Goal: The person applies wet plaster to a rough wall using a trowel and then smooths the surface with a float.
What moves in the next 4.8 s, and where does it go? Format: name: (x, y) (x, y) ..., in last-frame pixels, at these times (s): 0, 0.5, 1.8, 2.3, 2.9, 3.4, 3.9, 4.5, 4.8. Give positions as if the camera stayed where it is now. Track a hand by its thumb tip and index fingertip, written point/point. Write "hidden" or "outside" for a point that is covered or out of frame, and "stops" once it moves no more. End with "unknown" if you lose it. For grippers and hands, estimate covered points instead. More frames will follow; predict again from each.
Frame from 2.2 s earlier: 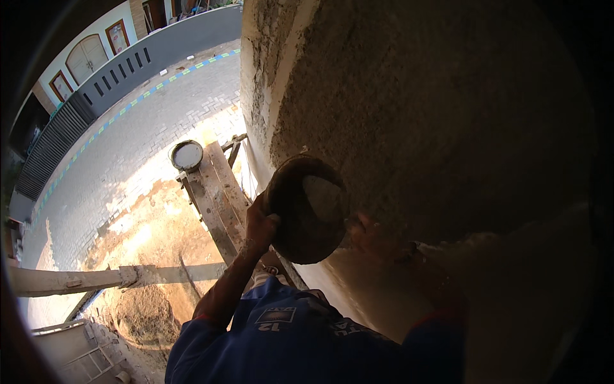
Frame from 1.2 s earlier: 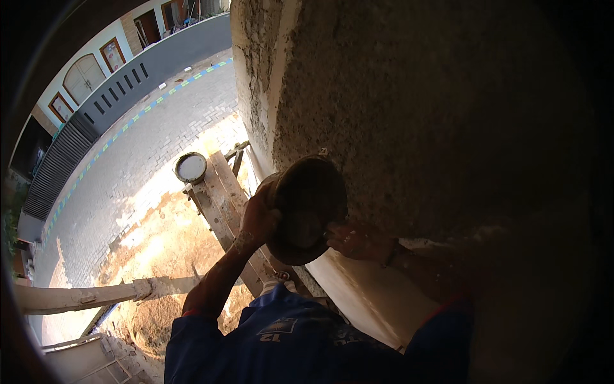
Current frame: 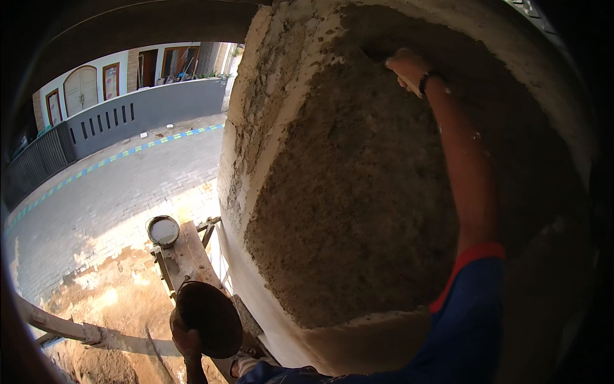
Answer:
black plaster bucket: (209, 320) (224, 315) (275, 292) (286, 297) (291, 292) (281, 288) (274, 277) (207, 283) (214, 297)
steel trowel with wooden handle: (377, 58) (422, 48) (297, 291) (297, 306) (288, 304) (282, 303) (285, 289) (267, 222) (431, 108)
left hand: (193, 330)/(182, 315) (202, 326)/(193, 311) (249, 301)/(244, 273) (260, 301)/(261, 274) (273, 294)/(272, 266) (254, 295)/(249, 269) (243, 288)/(239, 263) (186, 297)/(178, 276) (189, 310)/(181, 290)
right hand: (386, 60)/(397, 73) (439, 53)/(447, 61) (336, 285)/(324, 288) (324, 318)/(319, 312) (318, 307)/(316, 296) (303, 318)/(302, 305) (323, 290)/(312, 293) (331, 241)/(319, 214) (430, 146)/(436, 140)

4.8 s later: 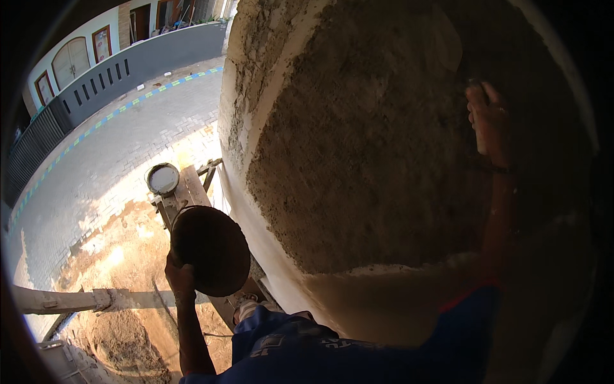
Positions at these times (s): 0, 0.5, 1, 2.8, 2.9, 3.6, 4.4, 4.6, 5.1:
black plaster bucket: (210, 251) (255, 241) (283, 236) (212, 179) (210, 188) (213, 207) (212, 207) (212, 208) (201, 214)
steel trowel with wooden handle: (453, 53) (286, 229) hidden outside outside (309, 34) outside outside outside
left hand: (185, 267)/(176, 247) (227, 254)/(222, 224) (251, 239)/(253, 210) (188, 195)/(182, 175) (186, 197)/(180, 178) (190, 218)/(187, 200) (189, 218)/(187, 198) (189, 216)/(185, 199) (180, 224)/(175, 203)
right hand: (450, 92)/(456, 88) (324, 246)/(311, 229) (321, 267)/(312, 249) (367, 24)/(353, 18) (366, 15)/(354, 18) (328, 46)/(331, 41) outside outside outside

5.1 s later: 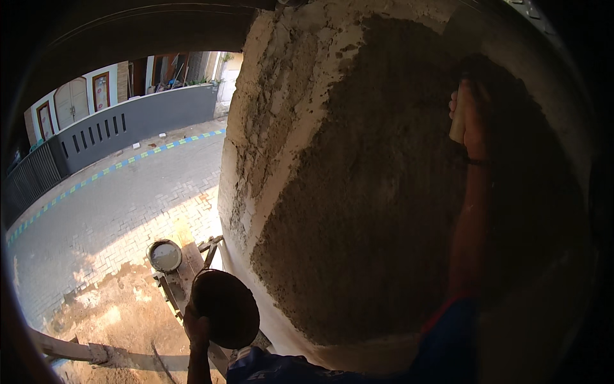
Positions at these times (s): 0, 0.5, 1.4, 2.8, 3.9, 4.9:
black plaster bucket: (224, 308) (253, 298) (307, 278) (261, 288) (251, 293) (243, 303)
steel trowel with wooden handle: (463, 48) (298, 310) hidden (313, 255) (418, 172) (372, 134)
left hand: (205, 318)/(196, 297) (231, 309)/(226, 286) (280, 280)/(288, 249) (236, 270)/(231, 250) (227, 301)/(223, 281) (219, 310)/(215, 291)
right hand: (459, 76)/(456, 82) (325, 303)/(321, 288) (331, 287)/(331, 272) (381, 274)/(376, 230) (435, 200)/(440, 182) (456, 186)/(449, 139)

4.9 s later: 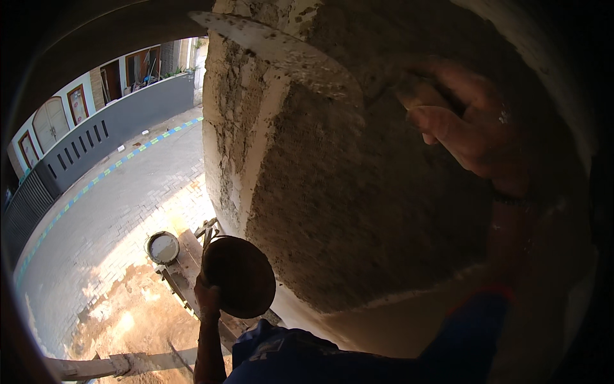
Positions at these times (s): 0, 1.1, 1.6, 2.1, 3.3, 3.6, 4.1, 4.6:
black plaster bucket: (239, 276) (261, 255) (280, 241) (285, 241) (288, 240) (285, 245) (289, 240) (286, 238)
steel trowel with wooden handle: (321, 74) (289, 247) hidden hidden hidden hidden hidden hidden
left hand: (216, 287)/(210, 269) (235, 274)/(228, 252) (247, 249)/(247, 220) (255, 248)/(254, 221) (268, 259)/(257, 229) (261, 263)/(253, 234) (271, 251)/(266, 222) (287, 255)/(286, 230)
right hand: (425, 117)/(410, 69) (324, 267)/(319, 257) (304, 265)/(298, 255) (321, 270)/(311, 266) (309, 259)/(307, 248) (316, 276)/(313, 267) (310, 277)/(309, 272) (297, 281)/(290, 279)

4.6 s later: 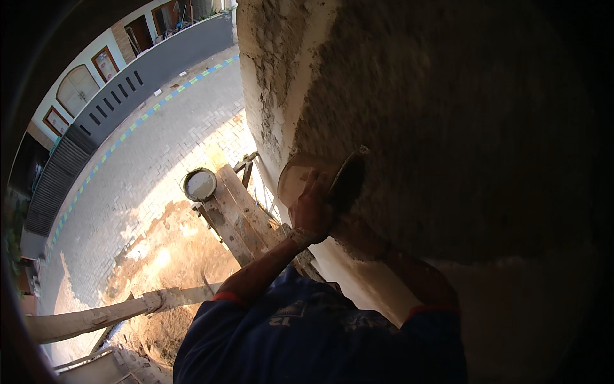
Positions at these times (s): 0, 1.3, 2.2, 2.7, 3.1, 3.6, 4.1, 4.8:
black plaster bucket: (324, 182) (296, 156) (236, 215) (258, 202) (251, 216) (260, 208) (262, 213) (248, 226)
steel trowel with wooden handle: hidden (312, 174) (422, 26) (341, 128) (365, 92) (417, 61) (370, 33) outside
left hand: (324, 201)/(325, 174) (265, 180)/(256, 152) (219, 237)/(209, 222) (237, 222)/(227, 208) (231, 233)/(221, 219) (239, 226)/(230, 210) (240, 230)/(232, 213) (226, 243)/(217, 229)
right hand: (332, 232)/(325, 228) (350, 195)/(347, 186) (448, 58)/(455, 52) (354, 146)/(361, 129) (381, 117)/(386, 107) (446, 94)/(448, 81) (451, 67)/(446, 41) (489, 9)/(487, 14)

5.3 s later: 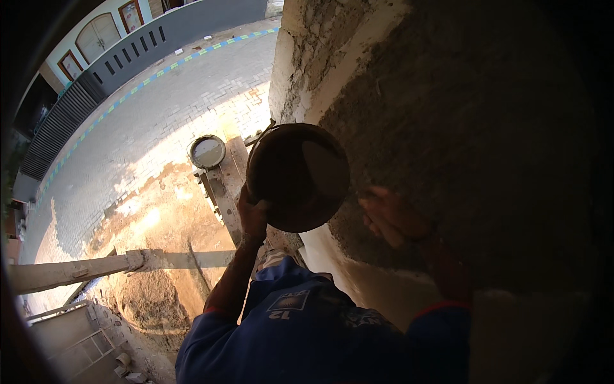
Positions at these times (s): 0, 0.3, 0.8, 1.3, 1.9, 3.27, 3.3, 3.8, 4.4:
black plaster bucket: (298, 177) (316, 161) (339, 177) (345, 177) (344, 183) (360, 162) (360, 161) (366, 177) (343, 172)
steel trowel with wooden handle: (331, 175) (331, 167) (356, 190) hidden hidden hidden hidden hidden hidden
left hand: (269, 202)/(259, 178) (290, 191)/(276, 165) (301, 187)/(301, 156) (309, 188)/(308, 159) (314, 193)/(311, 165) (313, 185)/(324, 148) (315, 184)/(326, 147) (325, 192)/(342, 161) (310, 183)/(303, 153)
right hand: (364, 202)/(359, 202) (328, 204)/(331, 189) (365, 203)/(363, 198) (367, 213)/(362, 195) (362, 218)/(360, 207) (402, 231)/(398, 214) (401, 230)/(398, 212) (371, 221)/(368, 210) (353, 221)/(354, 208)

